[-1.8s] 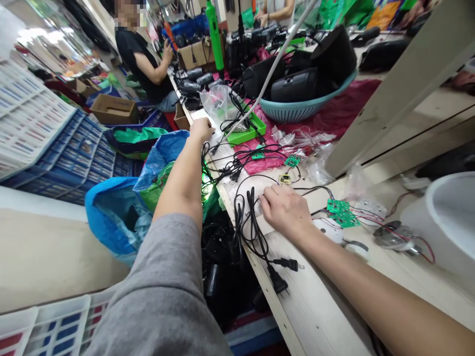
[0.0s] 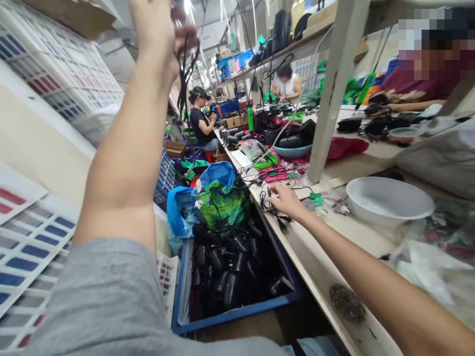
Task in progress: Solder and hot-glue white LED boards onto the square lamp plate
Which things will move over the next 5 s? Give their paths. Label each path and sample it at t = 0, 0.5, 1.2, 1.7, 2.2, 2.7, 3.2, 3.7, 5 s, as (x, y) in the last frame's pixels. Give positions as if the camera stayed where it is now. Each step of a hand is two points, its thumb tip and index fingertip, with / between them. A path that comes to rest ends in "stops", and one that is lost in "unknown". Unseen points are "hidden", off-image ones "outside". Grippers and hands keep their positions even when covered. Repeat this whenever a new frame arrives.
black power cord with green circuit board: (184, 74) (249, 145) (374, 280) (409, 303) stops
white LED board with small motor: hidden (449, 339) hidden hidden outside outside outside outside outside
right hand: (265, 198)/(266, 191) (396, 331)/(392, 270) unknown

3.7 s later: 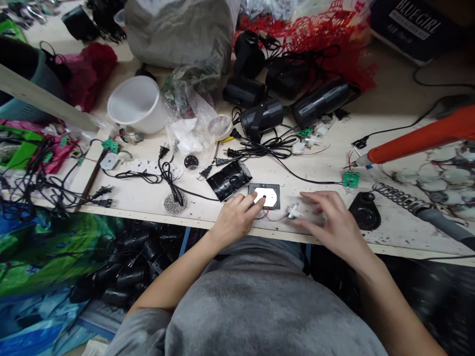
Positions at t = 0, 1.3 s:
right hand: (294, 214)/(297, 195) (270, 195)/(261, 193)

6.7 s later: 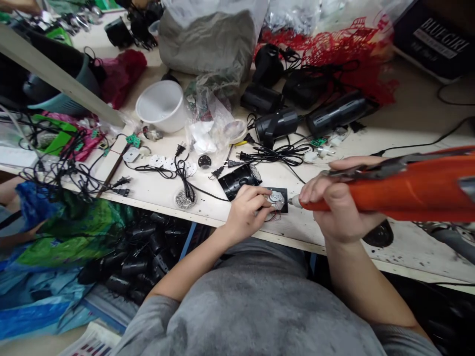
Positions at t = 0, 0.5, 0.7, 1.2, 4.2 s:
square black lamp plate: (276, 200) (279, 200) (278, 201) (277, 201) (267, 198)
orange electric screwdriver: (397, 190) (371, 166) (318, 147) (317, 145) (340, 162)
left hand: (275, 206)/(270, 208) (275, 203)/(274, 204) (275, 203)/(273, 205) (273, 203)/(275, 205) (267, 217)/(270, 225)
right hand: (332, 186)/(323, 181) (300, 173)/(303, 161) (347, 180)/(281, 159) (365, 151)/(279, 150) (263, 175)/(273, 164)

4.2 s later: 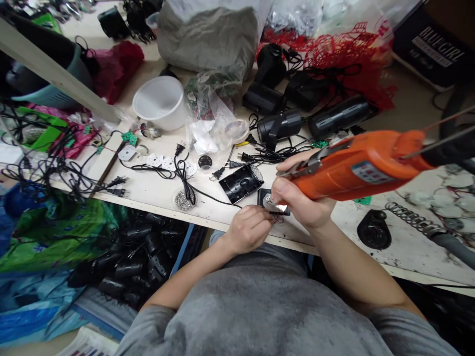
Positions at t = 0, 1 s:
orange electric screwdriver: (353, 168) (393, 173)
left hand: (270, 220)/(272, 227) (266, 210)/(258, 216)
right hand: (271, 179)/(280, 167) (296, 182)/(302, 167)

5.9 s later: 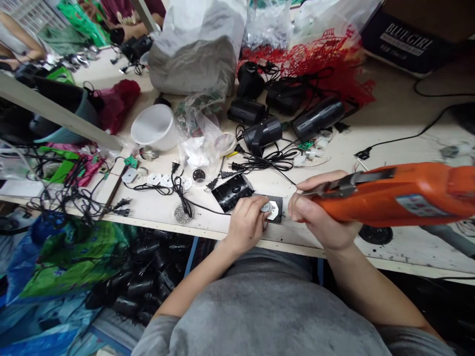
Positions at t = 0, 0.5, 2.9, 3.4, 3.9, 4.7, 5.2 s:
white LED board with small motor: (270, 210) (250, 200) hidden hidden hidden hidden hidden
white LED board with small motor: (130, 175) (130, 175) (130, 175) (130, 175) (130, 175) (130, 175) (137, 166)
left hand: (266, 211)/(271, 200) (247, 202)/(249, 188) outside (72, 175)/(68, 166) (112, 179)/(119, 176) (92, 182)/(94, 177) (113, 161)/(118, 163)

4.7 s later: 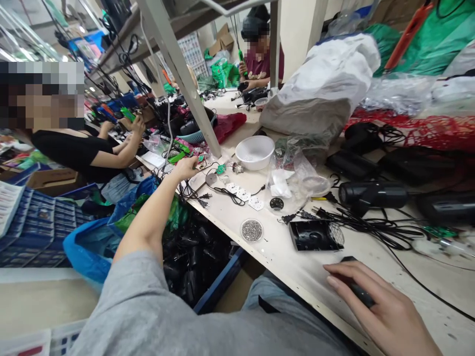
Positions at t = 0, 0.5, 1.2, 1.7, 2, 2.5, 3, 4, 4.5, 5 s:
black power cord with green circuit board: (232, 196) (234, 201) (234, 199) (253, 206) stops
white LED board with small motor: (212, 179) (240, 174) (350, 237) (379, 288) (378, 285) stops
left hand: (197, 171)/(199, 167) (233, 165)/(232, 167) (306, 230)/(306, 233) (374, 301)/(371, 282) (351, 278)/(364, 281) (358, 302)/(365, 304) (376, 302)/(378, 312) (390, 310)/(378, 315) (388, 312)/(377, 315) (392, 319)/(376, 317)
right hand: (330, 282)/(325, 274) (297, 227)/(292, 221) (354, 249)/(328, 255) (382, 301)/(378, 326) (425, 328)/(414, 329) unknown

